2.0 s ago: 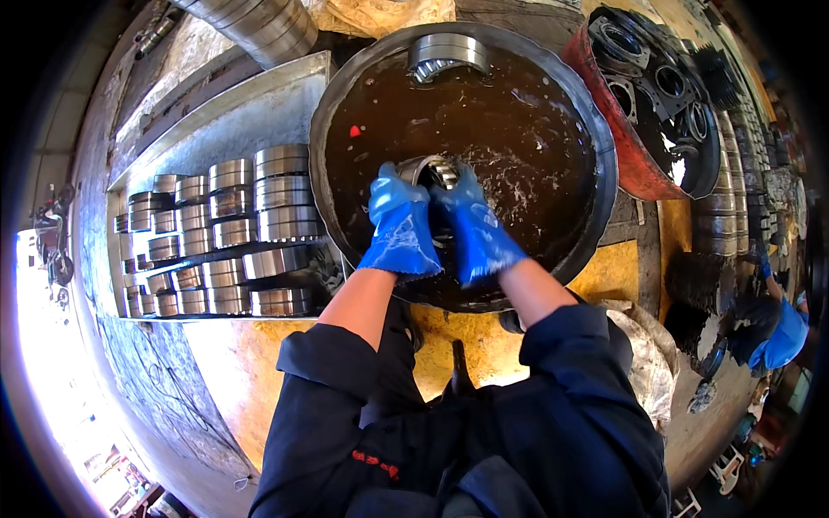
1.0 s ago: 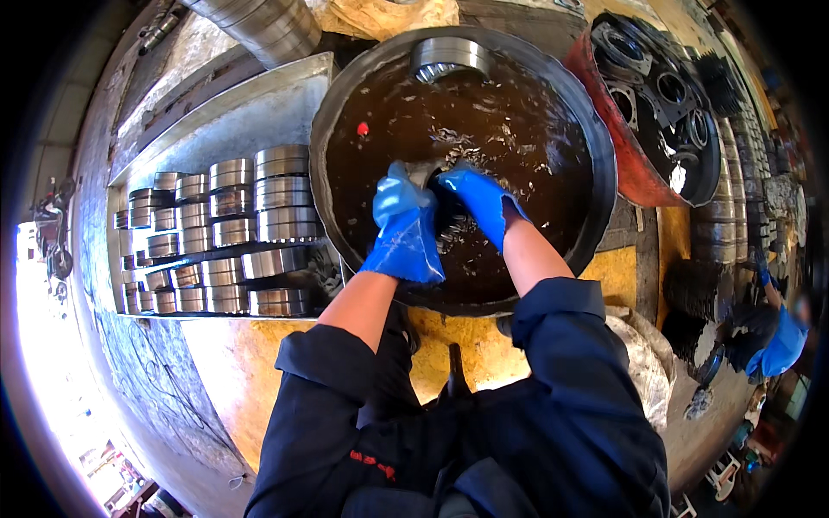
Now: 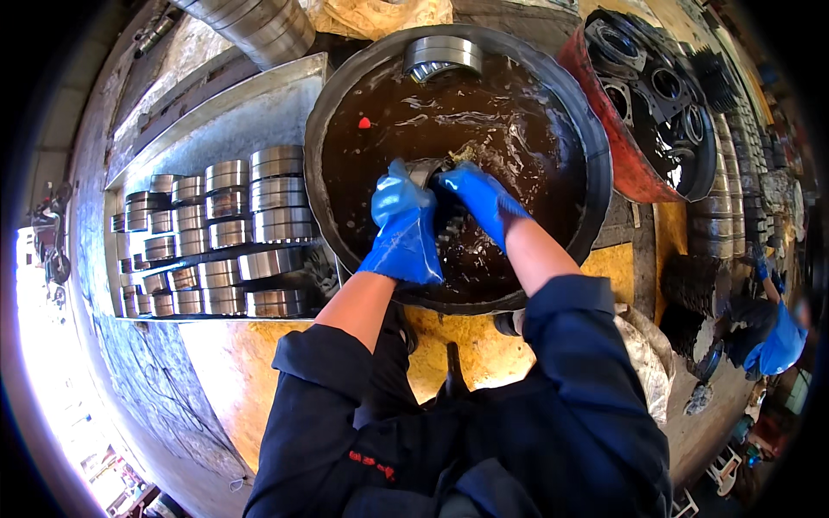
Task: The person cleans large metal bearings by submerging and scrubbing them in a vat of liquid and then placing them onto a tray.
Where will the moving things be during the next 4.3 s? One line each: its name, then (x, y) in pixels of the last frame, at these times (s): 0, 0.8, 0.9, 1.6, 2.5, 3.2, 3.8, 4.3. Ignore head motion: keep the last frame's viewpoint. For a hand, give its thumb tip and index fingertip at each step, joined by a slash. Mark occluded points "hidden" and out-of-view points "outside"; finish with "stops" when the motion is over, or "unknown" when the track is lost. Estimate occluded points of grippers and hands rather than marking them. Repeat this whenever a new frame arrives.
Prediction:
left hand: (425, 190)/(401, 166) (415, 194)/(393, 168) (415, 194)/(393, 168) (411, 192)/(389, 168) (411, 193)/(388, 169) (418, 192)/(395, 167) (411, 192)/(387, 166) (404, 189)/(384, 167)
right hand: (438, 181)/(447, 177) (423, 210)/(460, 187) (425, 206)/(462, 186) (428, 188)/(446, 175) (428, 205)/(461, 188) (438, 193)/(449, 180) (426, 192)/(449, 181) (421, 244)/(459, 233)

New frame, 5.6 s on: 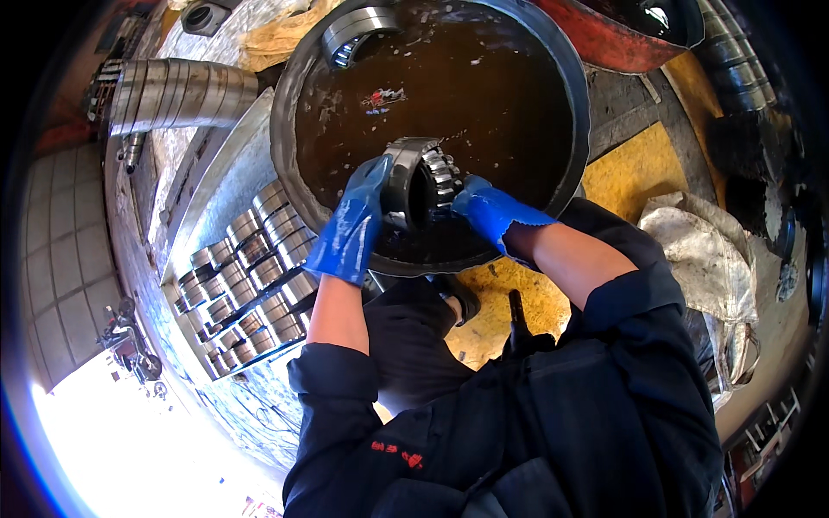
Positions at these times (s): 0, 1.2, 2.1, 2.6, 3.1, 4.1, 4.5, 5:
large steel roller bearing: (418, 183) (433, 197) (433, 163) (416, 147) (406, 150) (419, 144) stops
left hand: (412, 173)/(404, 146) (411, 179)/(415, 162) (451, 178)/(400, 160) (417, 161)/(390, 145) (403, 163)/(379, 156) (422, 158)/(396, 142) (428, 160)/(397, 137) (429, 161)/(403, 139)
right hand: (448, 211)/(450, 183) (420, 179)/(419, 182) (425, 201)/(412, 190) (437, 215)/(436, 204) (438, 209)/(436, 200) (431, 219)/(420, 198) (444, 209)/(439, 194) (430, 215)/(420, 200)

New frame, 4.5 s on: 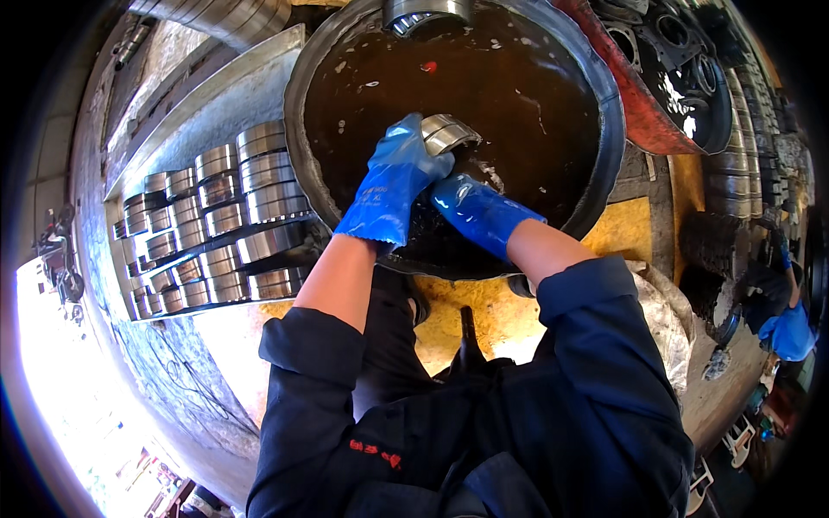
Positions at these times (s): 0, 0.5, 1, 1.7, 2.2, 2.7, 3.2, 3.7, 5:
right hand: (431, 210)/(429, 194) (417, 212)/(411, 194) (424, 198)/(422, 182) (412, 186)/(406, 181) (420, 196)/(410, 186) (410, 185)/(403, 170) (413, 197)/(402, 187) (417, 196)/(406, 188) (414, 184)/(407, 181)

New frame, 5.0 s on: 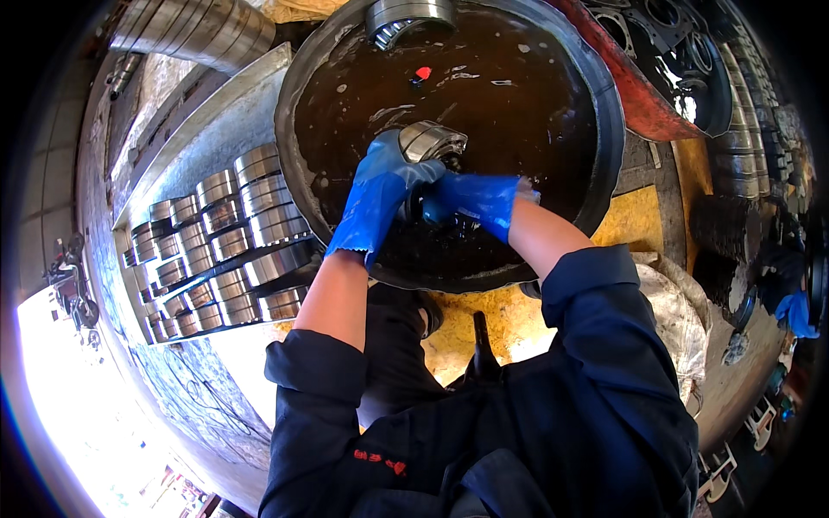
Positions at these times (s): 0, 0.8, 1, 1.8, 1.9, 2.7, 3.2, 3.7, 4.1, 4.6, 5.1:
large steel roller bearing: (431, 150) (429, 149) (433, 147) (463, 169) (454, 171) (428, 196) (427, 190) (449, 152) (478, 156) (488, 140) (536, 107)
brush with red-tipped handle: (422, 74) (422, 74) (422, 74) (493, 103) (480, 134) (503, 139) (488, 137) (510, 112) (528, 141) (475, 197) (501, 160)
left hand: (443, 167)/(425, 138) (435, 165)/(412, 139) (451, 169)/(422, 142) (459, 209)/(434, 166) (456, 212)/(431, 167) (397, 239)/(381, 219) (412, 241)/(390, 209) (468, 154)/(447, 142) (307, 102)/(308, 99) (293, 97)/(297, 92) (297, 128)/(305, 119)
right hand: (417, 193)/(410, 191) (469, 171)/(470, 152) (456, 96)/(463, 91) (487, 83)/(483, 82) (487, 112)/(483, 107) (473, 144)/(472, 154) (474, 148)/(480, 150) (476, 121)/(475, 126) (493, 133)/(495, 127) (478, 180)/(475, 155) (504, 143)/(503, 126)

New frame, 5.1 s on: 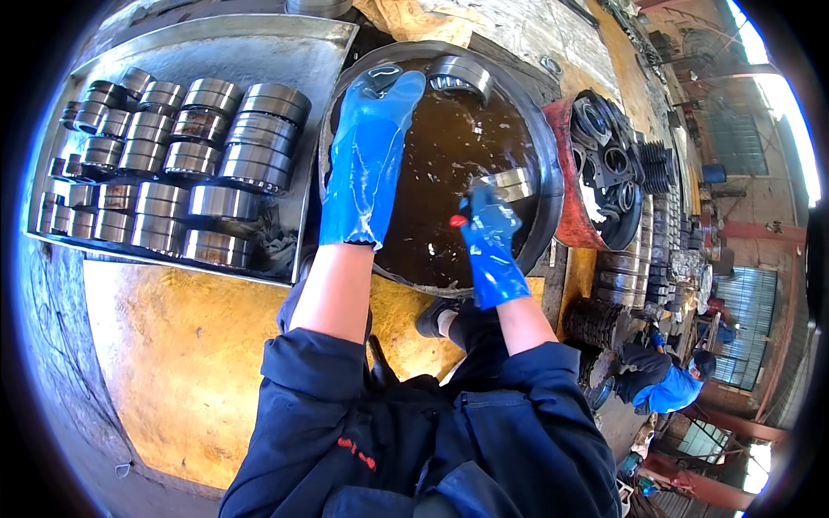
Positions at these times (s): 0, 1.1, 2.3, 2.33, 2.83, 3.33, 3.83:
large steel roller bearing: (504, 186) (516, 178) (461, 197) (460, 197) (427, 205) (428, 208) (411, 212)
brush with red-tipped handle: (465, 211) (505, 205) (518, 191) (515, 192) (477, 194) (496, 195) (484, 172)
left hand: (403, 100)/(392, 97) (426, 84)/(413, 83) (437, 230)/(425, 171) (435, 233)/(426, 173) (405, 238)/(400, 190) (435, 206)/(414, 197) (422, 205)/(397, 200)
right hand: (468, 200)/(473, 189) (502, 197)/(497, 188) (507, 182)/(499, 182) (503, 182)/(496, 182) (453, 192)/(444, 199) (481, 201)/(471, 206) (438, 230)/(419, 229)

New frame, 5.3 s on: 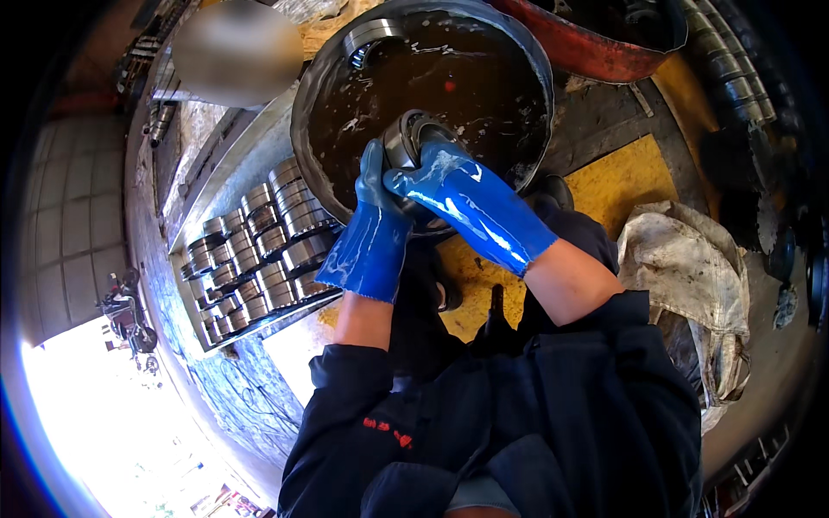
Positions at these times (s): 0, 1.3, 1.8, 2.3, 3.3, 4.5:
large steel roller bearing: (412, 149) (414, 186) (422, 176) (418, 171) stops
right hand: (394, 176)/(420, 166) (391, 189)/(404, 182) (385, 200)/(395, 190) (385, 193)/(397, 185) (398, 183)/(409, 165) (387, 198)/(402, 180)

